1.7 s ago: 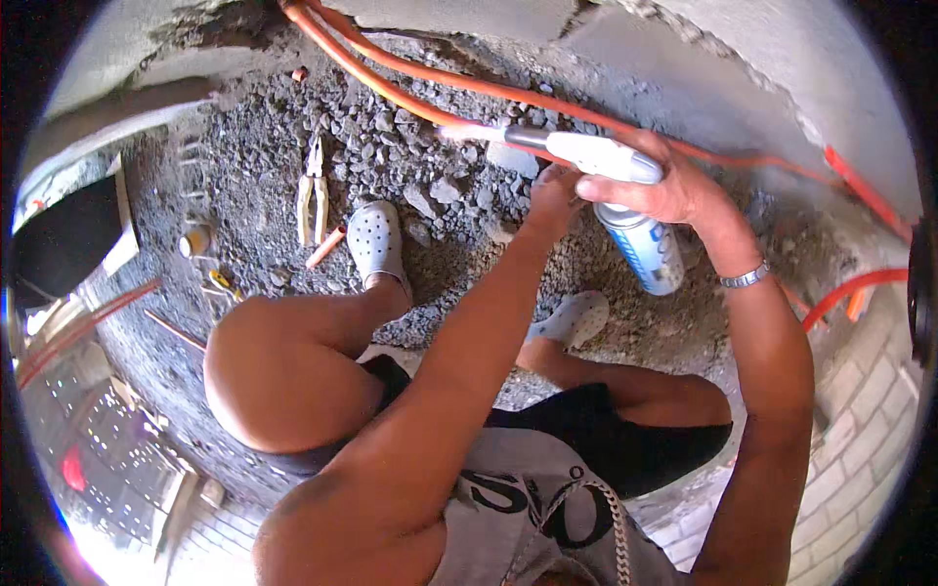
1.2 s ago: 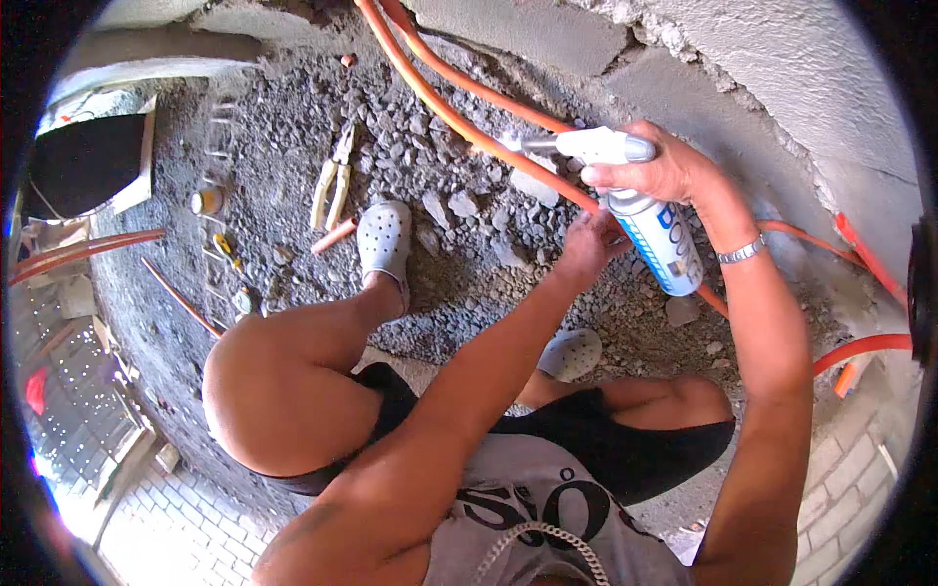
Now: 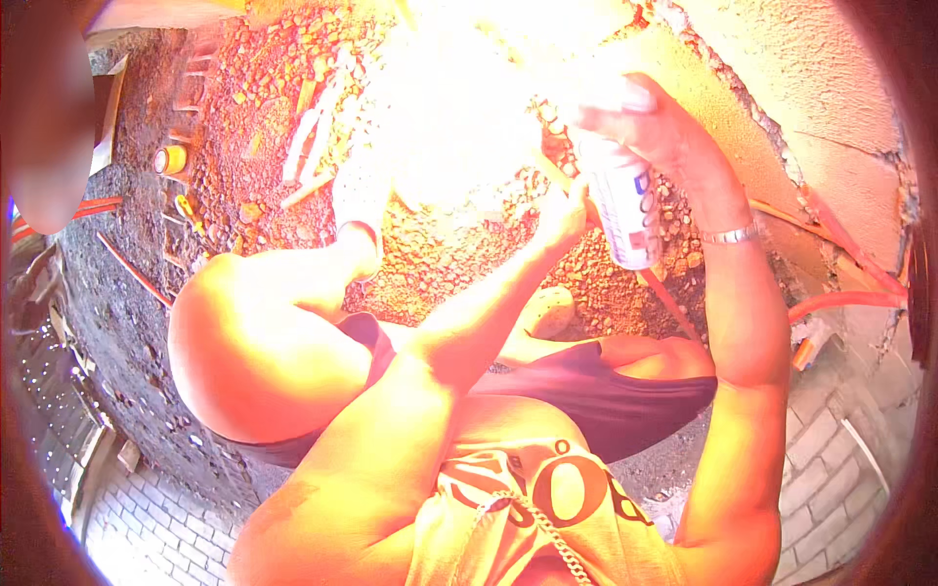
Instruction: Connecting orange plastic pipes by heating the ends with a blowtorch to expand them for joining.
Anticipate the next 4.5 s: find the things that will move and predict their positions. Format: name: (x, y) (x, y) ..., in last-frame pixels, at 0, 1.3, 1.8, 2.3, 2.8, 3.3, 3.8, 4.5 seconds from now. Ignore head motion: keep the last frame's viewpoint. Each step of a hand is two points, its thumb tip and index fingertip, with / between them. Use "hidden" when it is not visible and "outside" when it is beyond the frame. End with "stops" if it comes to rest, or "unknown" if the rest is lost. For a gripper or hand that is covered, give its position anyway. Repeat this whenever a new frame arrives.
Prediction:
blowtorch with blue gas canister: (610, 164) (501, 233) (462, 154) (458, 146) (563, 271) (612, 306) (589, 261) (562, 241)
long orange plastic pipe: (554, 171) (471, 113) (508, 170) (472, 168) (526, 189) (556, 217) (527, 235) (527, 235)
left hand: (587, 172)/(594, 183) (600, 180)/(613, 172) (594, 204)/(605, 184) (571, 211)/(571, 187) (589, 204)/(580, 182) (590, 242)/(590, 225) (540, 299)/(552, 280) (563, 302)/(539, 238)
right hand: (574, 122)/(579, 113) (455, 215)/(476, 183) (392, 111)/(446, 100) (400, 105)/(443, 97) (524, 246)/(546, 225) (598, 276)/(600, 240) (620, 237)/(589, 215) (631, 213)/(621, 205)

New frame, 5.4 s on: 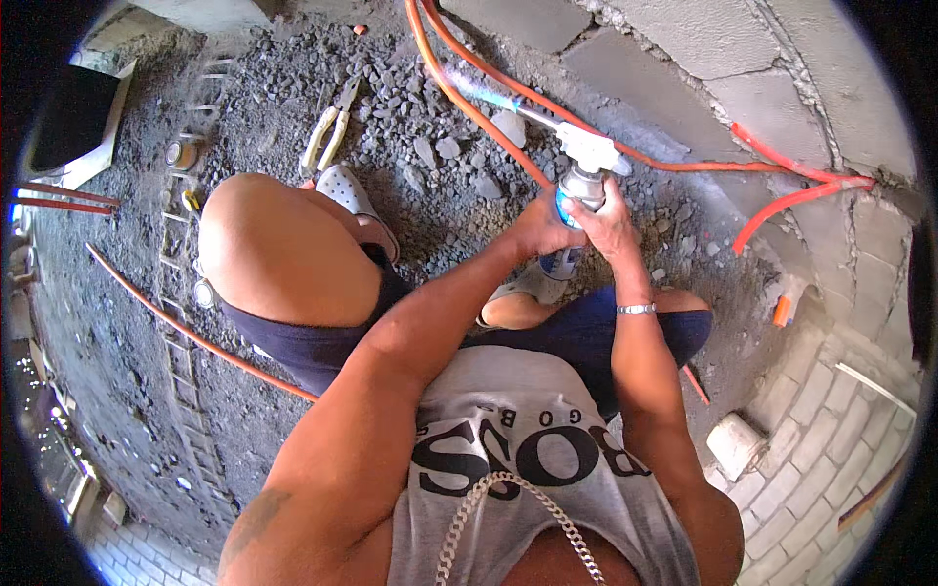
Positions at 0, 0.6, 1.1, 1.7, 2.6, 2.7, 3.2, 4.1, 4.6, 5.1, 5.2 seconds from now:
blowtorch with blue gas canister: (582, 186) (576, 141) (553, 96) (511, 56) (514, 91) (513, 85) (510, 86) (570, 175) (512, 130) stops
long orange plastic pipe: (535, 173) (529, 175) (514, 164) (497, 158) (493, 139) (492, 138) (487, 131) (511, 162) (520, 196) stops
left hand: (594, 245)/(589, 188) (548, 173)/(561, 183) (552, 178)/(549, 183) (531, 183)/(533, 178) (533, 159)/(542, 164) (533, 160)/(542, 164) (531, 151)/(542, 158) (537, 171)/(539, 181) (478, 193)/(485, 213) (481, 188)/(482, 208) (479, 199)/(479, 220)
right hand: (564, 202)/(588, 170) (562, 161)/(581, 123) (534, 114)/(551, 83) (486, 76)/(511, 42) (492, 113)/(517, 74) (492, 108)/(517, 67) (490, 105)/(517, 69) (553, 193)/(571, 163) (497, 163)/(520, 141) stops

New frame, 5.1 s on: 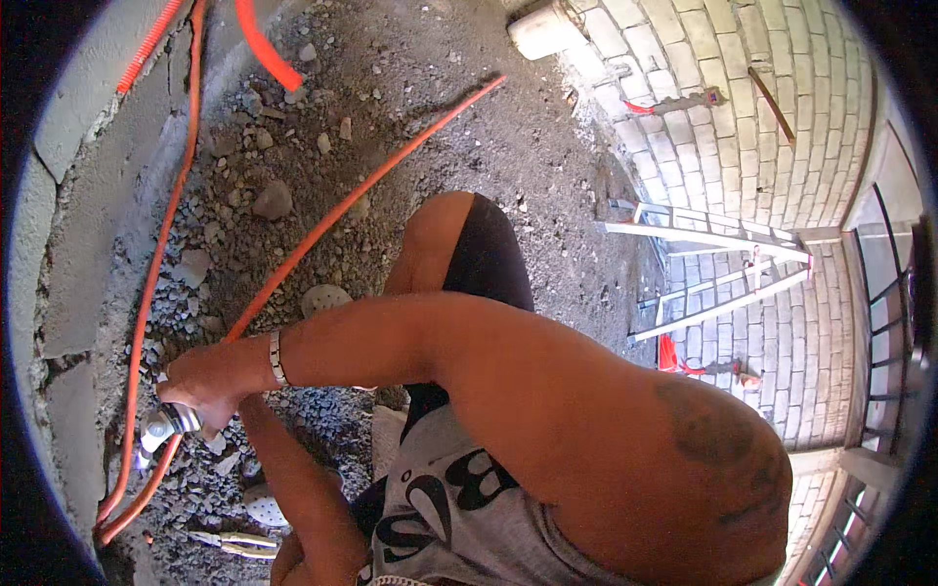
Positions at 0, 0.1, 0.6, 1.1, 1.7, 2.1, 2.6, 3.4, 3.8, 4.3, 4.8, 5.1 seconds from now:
blowtorch with blue gas canister: (176, 418) (182, 416) (215, 385) (174, 436) (167, 436) (160, 447) (197, 327) (314, 281) (295, 296) (300, 229) (193, 327) (171, 583)
long orange plastic pipe: (245, 319) (250, 322) (152, 457) (202, 405) (194, 415) (194, 417) (221, 373) (224, 370) (225, 400) (238, 433) stops
left hand: (241, 372)/(261, 367) (254, 375)/(275, 370) (256, 340)/(269, 328) (228, 341)/(232, 344) (209, 346)/(218, 341) (190, 357)/(204, 350) (206, 357)/(225, 357) (207, 355)/(225, 354) (233, 355)/(234, 365) (397, 288)/(332, 226) (303, 317)/(195, 283) (224, 522)/(126, 533)
right hand: (216, 434)/(187, 403) (222, 432)/(192, 400) (243, 401)/(198, 377) (201, 457)/(155, 431) (195, 455)/(146, 431) (185, 465)/(136, 441) (226, 363)/(180, 315) (344, 316)/(287, 269) (332, 339)/(273, 285) (328, 259)/(270, 190) (160, 349)/(123, 253) unknown

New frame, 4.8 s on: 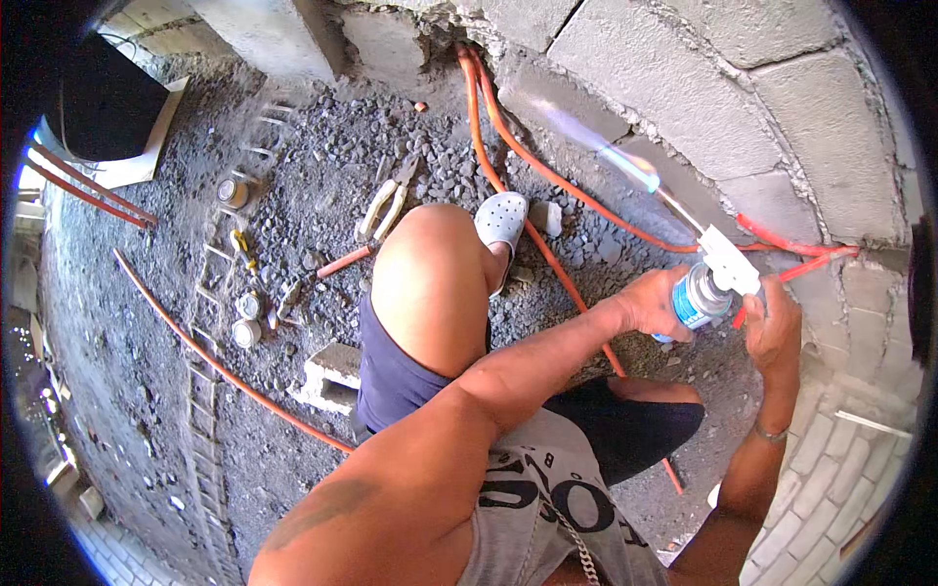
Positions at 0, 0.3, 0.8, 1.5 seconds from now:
blowtorch with blue gas canister: (708, 289) (708, 237) (296, 137) (315, 350)
left hand: (687, 339)/(697, 284) (694, 281)/(692, 210) (331, 150)/(307, 128) (310, 378)/(298, 365)
right hand: (747, 293)/(760, 284) (796, 236)/(754, 249) (678, 219)/(660, 223) (596, 309)/(602, 315)

